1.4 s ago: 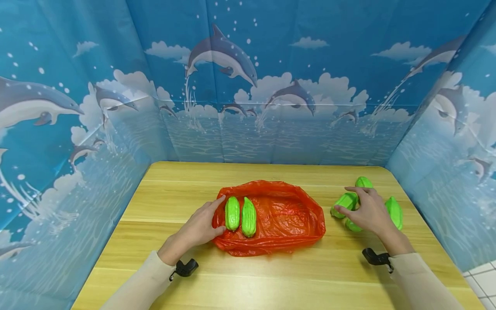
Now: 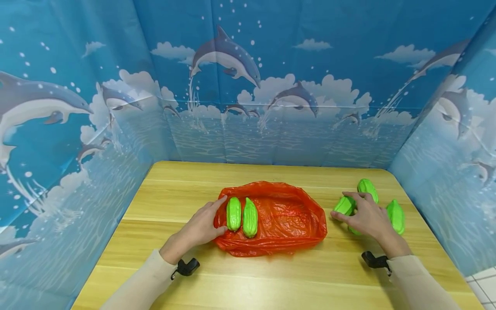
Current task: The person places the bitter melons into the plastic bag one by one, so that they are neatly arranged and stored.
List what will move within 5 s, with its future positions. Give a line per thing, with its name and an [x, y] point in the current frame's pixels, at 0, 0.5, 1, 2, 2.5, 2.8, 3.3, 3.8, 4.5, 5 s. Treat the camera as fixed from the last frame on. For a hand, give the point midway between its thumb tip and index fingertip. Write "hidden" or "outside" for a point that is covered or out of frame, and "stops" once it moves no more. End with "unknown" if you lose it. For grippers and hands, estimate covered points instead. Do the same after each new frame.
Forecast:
green bitter melon: [343, 208] [343, 208] [342, 206] [340, 197] [337, 197] [336, 196] [334, 196] [330, 198] [324, 197] [317, 196]
right hand: [345, 202] [345, 203] [345, 201] [341, 193] [337, 194] [336, 194] [335, 191] [334, 190] [327, 188] [321, 187]

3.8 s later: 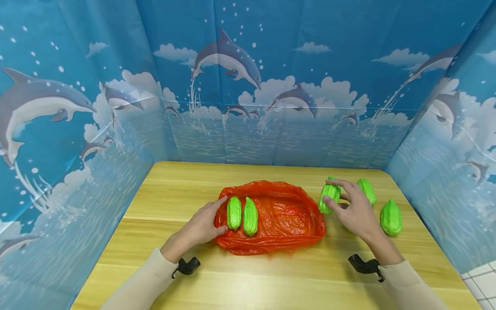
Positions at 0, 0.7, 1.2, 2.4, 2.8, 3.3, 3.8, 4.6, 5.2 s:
green bitter melon: [329, 196] [323, 196] [317, 195] [296, 196] [291, 197] [287, 198] [283, 199] [279, 200] [275, 203]
right hand: [332, 189] [326, 187] [320, 186] [300, 189] [295, 190] [291, 191] [287, 192] [282, 194] [278, 196]

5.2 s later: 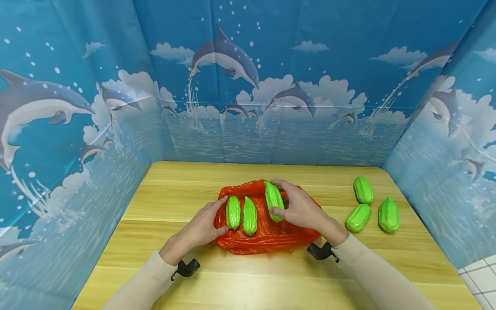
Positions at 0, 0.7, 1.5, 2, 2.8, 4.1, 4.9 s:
green bitter melon: [274, 201] [271, 206] [267, 210] [266, 212] stops
right hand: [277, 195] [273, 199] [269, 203] [268, 206] [272, 209] [296, 193] [327, 178]

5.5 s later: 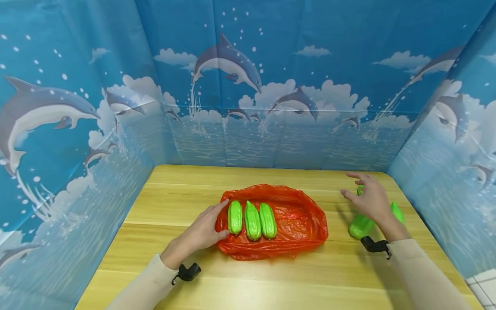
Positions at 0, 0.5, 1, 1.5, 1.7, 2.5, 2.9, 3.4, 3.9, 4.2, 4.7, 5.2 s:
green bitter melon: [367, 195] [367, 195] [367, 195] [367, 193] [366, 191] [363, 189] [361, 189] [358, 186] [351, 184] [347, 185] [342, 186] [337, 188]
right hand: [351, 182] [364, 184] [370, 187] [373, 188] [373, 187] [372, 185] [370, 186] [367, 185] [359, 184] [355, 185] [350, 187] [344, 188]

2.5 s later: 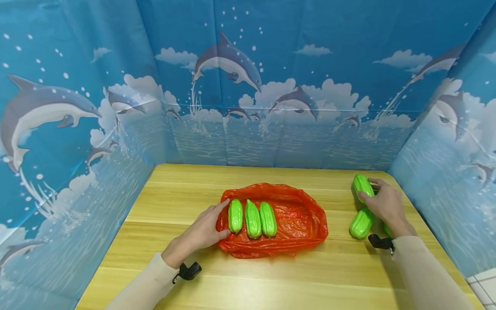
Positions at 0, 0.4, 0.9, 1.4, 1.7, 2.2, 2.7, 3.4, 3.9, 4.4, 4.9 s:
green bitter melon: [363, 189] [362, 188] [358, 185] [351, 184] [348, 184] [342, 185] [337, 187] [330, 189] [325, 189] [319, 192] [312, 195]
right hand: [373, 185] [371, 186] [367, 184] [360, 184] [356, 185] [350, 186] [344, 187] [337, 188] [333, 189] [327, 191] [320, 194]

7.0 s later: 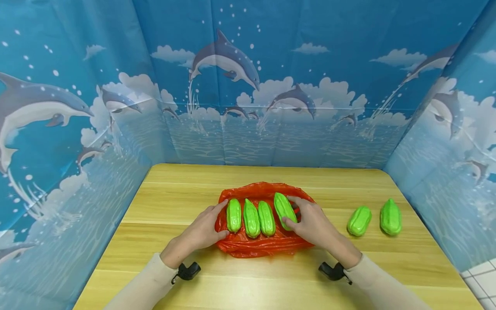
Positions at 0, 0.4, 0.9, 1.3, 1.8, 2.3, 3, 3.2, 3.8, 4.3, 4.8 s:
right hand: [291, 208] [290, 209] [291, 210] [291, 211] [296, 208] [303, 206] [320, 202] [327, 200] [343, 200] [356, 206] [364, 211]

